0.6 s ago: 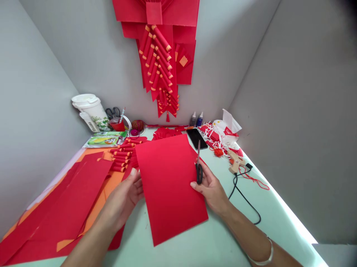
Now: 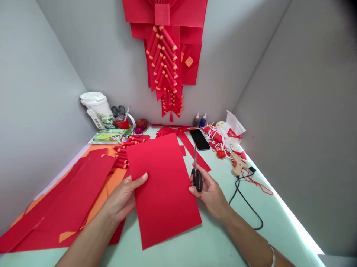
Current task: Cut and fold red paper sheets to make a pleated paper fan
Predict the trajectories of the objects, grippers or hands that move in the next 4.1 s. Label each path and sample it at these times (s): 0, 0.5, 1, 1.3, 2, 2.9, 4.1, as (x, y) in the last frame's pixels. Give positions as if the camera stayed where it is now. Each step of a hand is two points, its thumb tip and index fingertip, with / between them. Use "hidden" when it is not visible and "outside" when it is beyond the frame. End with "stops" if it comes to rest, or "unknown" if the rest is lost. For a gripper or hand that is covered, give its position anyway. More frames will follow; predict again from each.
red rectangular paper sheet: (162, 186) (165, 193) (168, 202) (168, 203) (167, 202) (165, 196) (166, 195)
black-handled scissors: (196, 172) (196, 172) (202, 171) (203, 168) (206, 169) (200, 171) (200, 176)
left hand: (152, 176)/(153, 170) (156, 180)/(155, 175) (161, 184)/(161, 183) (162, 185)/(162, 182) (160, 185)/(163, 180) (157, 183)/(157, 179) (155, 182)/(159, 177)
right hand: (189, 188)/(193, 165) (189, 185)/(192, 165) (196, 178)/(197, 164) (198, 175)/(198, 164) (198, 175)/(197, 166) (194, 179)/(194, 167) (191, 184)/(192, 172)

